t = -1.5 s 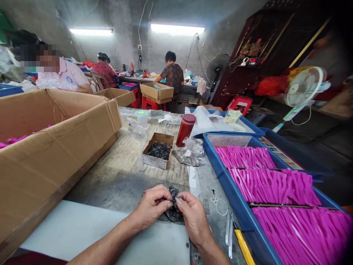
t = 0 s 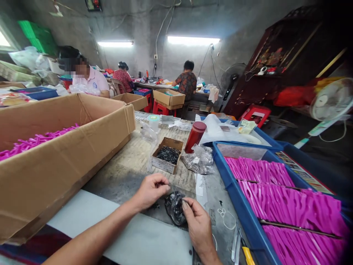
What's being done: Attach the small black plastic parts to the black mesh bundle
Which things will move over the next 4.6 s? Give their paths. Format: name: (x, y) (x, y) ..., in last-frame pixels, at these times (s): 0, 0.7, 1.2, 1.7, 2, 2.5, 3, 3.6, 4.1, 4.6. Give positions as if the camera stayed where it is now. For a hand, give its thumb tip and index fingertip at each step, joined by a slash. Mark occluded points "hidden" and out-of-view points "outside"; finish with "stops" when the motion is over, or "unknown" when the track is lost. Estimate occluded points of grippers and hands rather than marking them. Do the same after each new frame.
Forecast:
left hand: (169, 186)/(168, 190) (160, 159)/(163, 161) (150, 194)/(152, 197) (155, 189)/(155, 192) (171, 197)/(171, 201) (180, 200)/(182, 204) (177, 196)/(181, 201) (171, 196)/(175, 200) stops
right hand: (183, 203)/(179, 202) (183, 205)/(180, 203) (183, 205)/(180, 202) (187, 202)/(183, 202) (183, 204)/(178, 203) (184, 204)/(179, 205) (186, 201)/(183, 202) (187, 206)/(182, 193) (187, 200)/(187, 190) (184, 204)/(179, 204)

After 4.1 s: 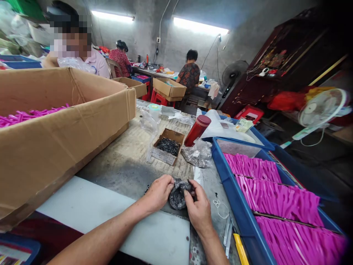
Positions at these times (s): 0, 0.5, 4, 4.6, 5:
left hand: (171, 184)/(174, 188) (171, 185)/(175, 189) (176, 188)/(177, 191) (181, 186)/(178, 189) (180, 185)/(178, 188)
right hand: (187, 191)/(187, 181) (184, 195)/(179, 194) (189, 192)/(187, 192) (184, 186)/(182, 186) (183, 185)/(180, 187)

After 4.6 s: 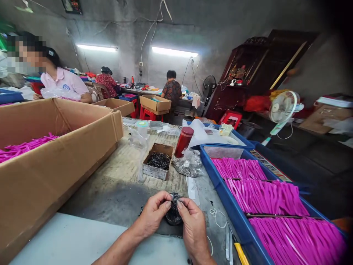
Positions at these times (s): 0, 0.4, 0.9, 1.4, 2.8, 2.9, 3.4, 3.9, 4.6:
left hand: (173, 202)/(172, 206) (173, 202)/(172, 206) (173, 200)/(171, 204) (174, 204)/(172, 207) (175, 207)/(173, 211) (174, 207)/(173, 212) (172, 204)/(170, 207) (156, 158)/(158, 158) (140, 206)/(145, 207)
right hand: (177, 202)/(175, 203) (176, 201)/(174, 203) (176, 202)/(172, 204) (177, 203)/(173, 207) (177, 204)/(174, 211) (177, 205)/(174, 212) (176, 204)/(172, 204) (179, 205)/(175, 203) (180, 205)/(175, 204)

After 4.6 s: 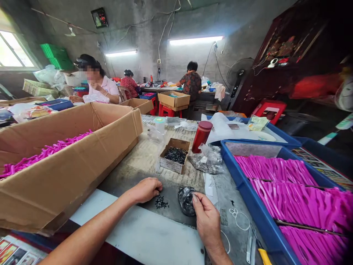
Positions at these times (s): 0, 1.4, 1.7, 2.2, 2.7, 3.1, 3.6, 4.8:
left hand: (157, 192)/(161, 194) (179, 195)/(184, 191) (177, 195)/(183, 196) (177, 197)/(182, 198) (179, 194)/(181, 197) (181, 195)/(181, 198) (184, 196)/(183, 198) (184, 197)/(184, 200)
right hand: (193, 196)/(189, 195) (193, 198)/(188, 198) (192, 203)/(187, 204) (192, 202)/(187, 203) (194, 201)/(186, 196) (192, 199)/(186, 196) stops

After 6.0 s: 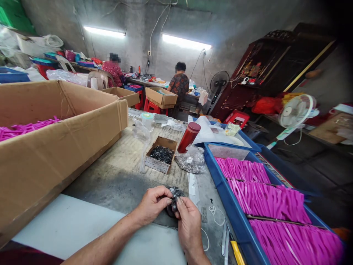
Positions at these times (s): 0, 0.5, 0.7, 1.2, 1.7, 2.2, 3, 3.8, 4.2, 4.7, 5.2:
left hand: (171, 199)/(172, 202) (171, 200)/(172, 204) (171, 200)/(173, 204) (171, 200)/(173, 205) (171, 200)/(173, 205) (170, 200)/(172, 206) (159, 152)/(162, 153) (145, 203)/(148, 202) (144, 201)/(147, 204) (146, 196)/(148, 200) (146, 197)/(150, 200)
right hand: (178, 199)/(174, 204) (178, 199)/(174, 204) (179, 198)/(175, 205) (179, 198)/(176, 205) (178, 199)/(175, 206) (175, 199)/(174, 207) (185, 198)/(179, 197) (186, 199)/(179, 197) stops

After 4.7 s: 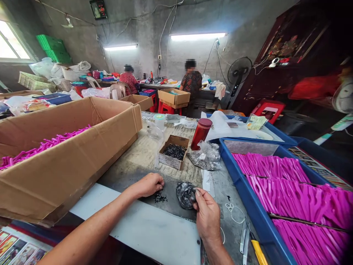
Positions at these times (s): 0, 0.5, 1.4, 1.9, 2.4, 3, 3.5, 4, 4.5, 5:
left hand: (160, 188)/(162, 191) (160, 188)/(164, 191) (173, 186)/(180, 187) (175, 188)/(182, 188) (176, 189)/(181, 191) (180, 189)/(180, 193) (182, 191)/(183, 196) stops
right hand: (196, 190)/(191, 190) (196, 190)/(192, 191) (189, 196)/(186, 197) (191, 199)/(187, 197) (189, 195)/(183, 189) (185, 191)/(185, 192) (188, 189)/(186, 192) stops

